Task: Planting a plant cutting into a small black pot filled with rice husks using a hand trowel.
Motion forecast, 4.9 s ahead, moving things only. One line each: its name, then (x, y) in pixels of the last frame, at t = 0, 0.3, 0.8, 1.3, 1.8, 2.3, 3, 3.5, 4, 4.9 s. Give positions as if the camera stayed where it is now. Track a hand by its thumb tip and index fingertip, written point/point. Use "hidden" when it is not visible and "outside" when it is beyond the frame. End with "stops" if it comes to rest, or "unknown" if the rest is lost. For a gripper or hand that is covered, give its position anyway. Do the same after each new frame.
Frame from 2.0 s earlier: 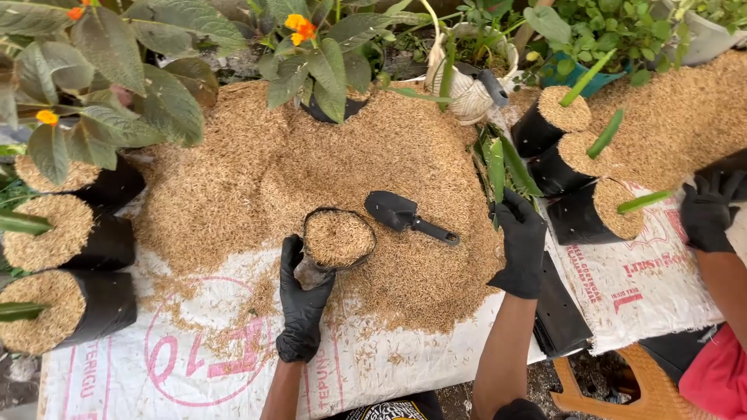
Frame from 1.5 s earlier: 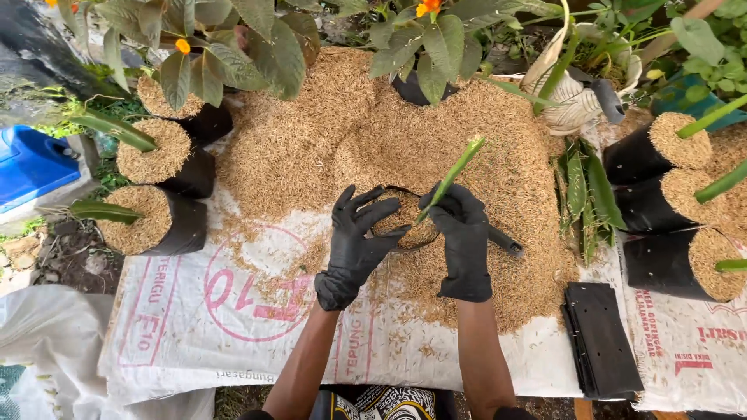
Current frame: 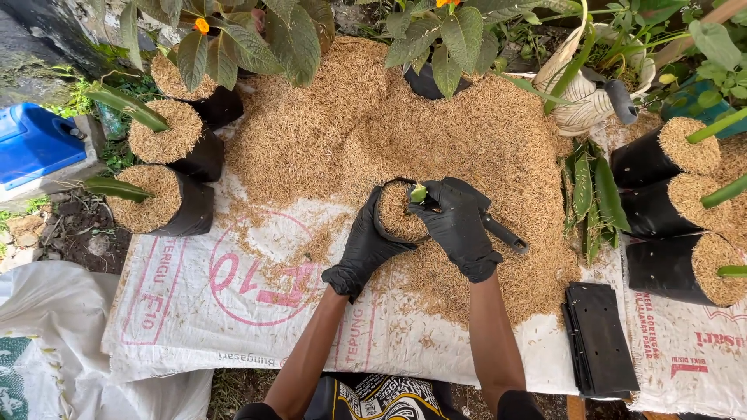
left hand: (419, 250)/(399, 183) (414, 247)/(394, 186) (427, 240)/(397, 183) (420, 239)/(389, 188) (417, 236)/(388, 188) (414, 237)/(386, 186) (407, 227)/(389, 191) (402, 224)/(387, 191) (405, 222)/(389, 190) (410, 242)/(388, 186)
right hand: (411, 198)/(418, 184) (412, 198)/(416, 185) (411, 195)/(417, 185) (411, 199)/(419, 177) (407, 208)/(410, 187) (393, 204)/(400, 188) (399, 197)/(400, 186) (403, 204)/(403, 190) (407, 203)/(413, 180) (399, 202)/(399, 191)

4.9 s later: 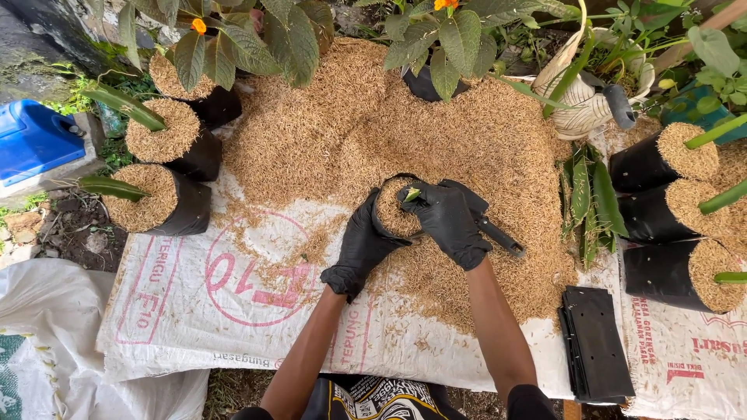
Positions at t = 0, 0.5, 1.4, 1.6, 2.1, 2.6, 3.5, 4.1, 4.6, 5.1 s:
black hand trowel: (481, 217) (481, 217) (481, 217) (481, 217) (481, 217) (481, 217) (471, 207) (442, 158) (474, 180) (495, 176)
left hand: (413, 244)/(392, 188) (409, 237)/(386, 187) (414, 235)/(388, 187) (416, 235)/(393, 189) (415, 234)/(388, 186) (417, 233)/(395, 185) (381, 196)/(388, 187) (414, 231)/(386, 188) (414, 233)/(380, 187) (395, 207)/(404, 177)
right hand: (402, 205)/(402, 194) (406, 207)/(410, 178) (406, 217)/(404, 183) (414, 217)/(411, 183) (402, 206)/(409, 174) (413, 220)/(408, 189) (478, 225)/(483, 211) (431, 163)/(439, 174) (493, 209)/(494, 196) (505, 217)/(503, 199)

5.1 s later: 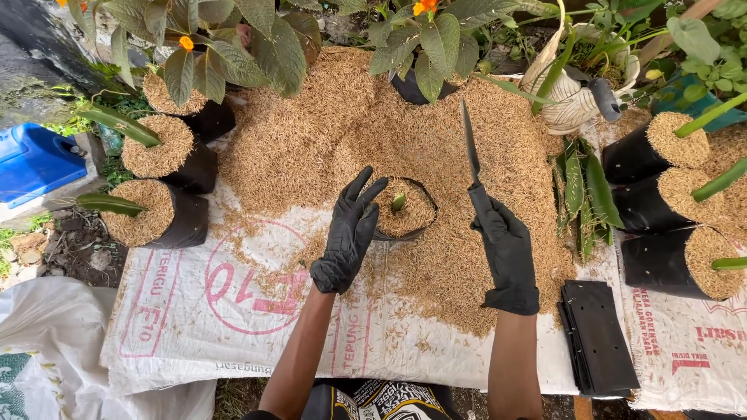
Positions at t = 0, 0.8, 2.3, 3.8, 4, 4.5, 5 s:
black hand trowel: (475, 175) (469, 194) (456, 200) (460, 226) (456, 226) (473, 224) (457, 184)
left hand: (379, 210)/(387, 180) (406, 204)/(405, 193) (404, 203)/(402, 189) (394, 201)/(393, 193) (398, 203)/(394, 194) (383, 203)/(367, 172) (396, 192)/(373, 162)
right hand: (489, 215)/(487, 198) (406, 196)/(412, 187) (408, 197)/(412, 195) (408, 214)/(415, 209) (405, 214)/(412, 210) (418, 212)/(421, 206) (395, 184)/(405, 180)

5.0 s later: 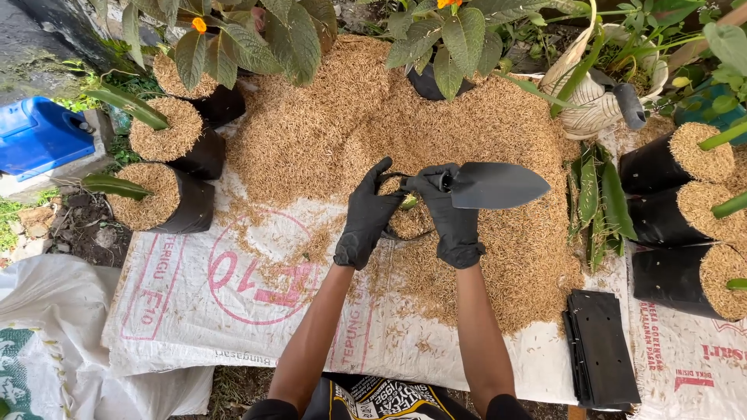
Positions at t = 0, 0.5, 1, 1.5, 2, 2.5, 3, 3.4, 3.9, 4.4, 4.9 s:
black hand trowel: (476, 186) (490, 184) (476, 199) (471, 235) (461, 236) (462, 256) (472, 216) (479, 228) (478, 222) (472, 237) (478, 232)
left hand: (410, 189)/(388, 157) (408, 191)/(395, 165) (408, 190)/(390, 161) (406, 191)/(394, 165) (409, 190)/(396, 165) (410, 195)/(400, 169) (403, 193)/(395, 174) (409, 197)/(400, 173) (404, 194)/(396, 175) (403, 194)/(396, 176) (397, 187)/(385, 165)
right hand: (411, 182)/(421, 178) (425, 178)/(430, 175) (414, 201)/(424, 188) (411, 216)/(427, 212) (420, 214)/(424, 223) (415, 213)/(409, 232) (423, 205)/(429, 197) (436, 202)/(444, 206) (428, 207)/(434, 206) (419, 216)/(432, 219) (427, 207)/(434, 209)

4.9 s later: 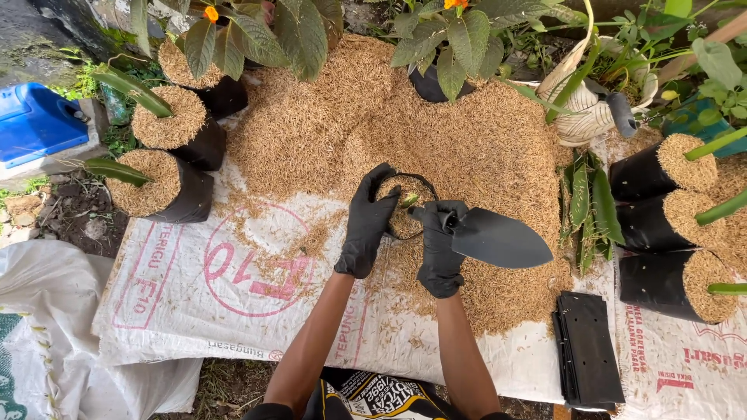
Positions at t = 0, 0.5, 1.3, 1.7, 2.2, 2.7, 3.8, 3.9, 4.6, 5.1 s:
black hand trowel: (477, 233) (473, 184) (476, 210) (477, 244) (482, 216) (479, 208) (462, 241) (454, 241) (472, 226) (476, 209)
left hand: (398, 187)/(386, 165) (401, 185)/(391, 164) (402, 188)/(394, 172) (401, 190)/(394, 173) (405, 189)/(396, 174) (417, 187)/(411, 176) stops
right hand: (428, 207)/(434, 209) (412, 185)/(421, 178) (428, 192)/(436, 193) (430, 209)/(439, 215) (437, 196)/(442, 193) (464, 199)/(468, 194) (431, 220)/(438, 234) (410, 220)/(416, 233) (434, 200)/(443, 205) (431, 193)/(434, 194)

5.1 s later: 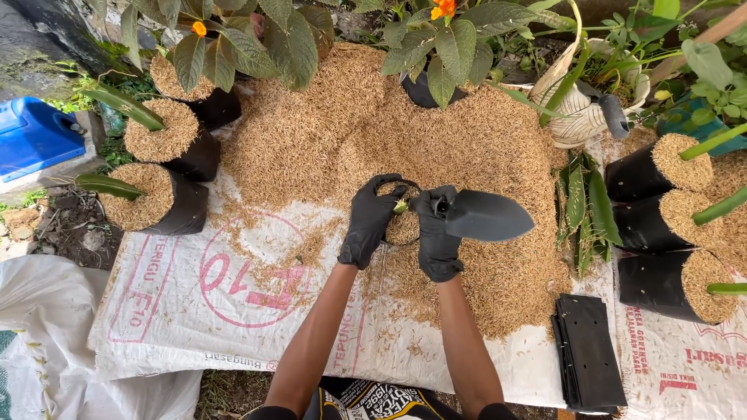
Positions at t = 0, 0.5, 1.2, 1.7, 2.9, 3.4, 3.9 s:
black hand trowel: (467, 213) (484, 235) (479, 252) (478, 237) (482, 219) (451, 256) (434, 262)
left hand: (408, 190)/(401, 180) (407, 190)/(402, 180) (404, 191)/(400, 181) (398, 187)/(394, 174) (386, 196)/(380, 181) (372, 211)/(369, 187) (370, 211)/(367, 191)
right hand: (423, 198)/(426, 199) (431, 205)/(436, 214) (429, 217)/(433, 222) (423, 207)/(432, 207) (432, 204)/(438, 194) (401, 230)/(411, 244) (385, 228)/(392, 232)

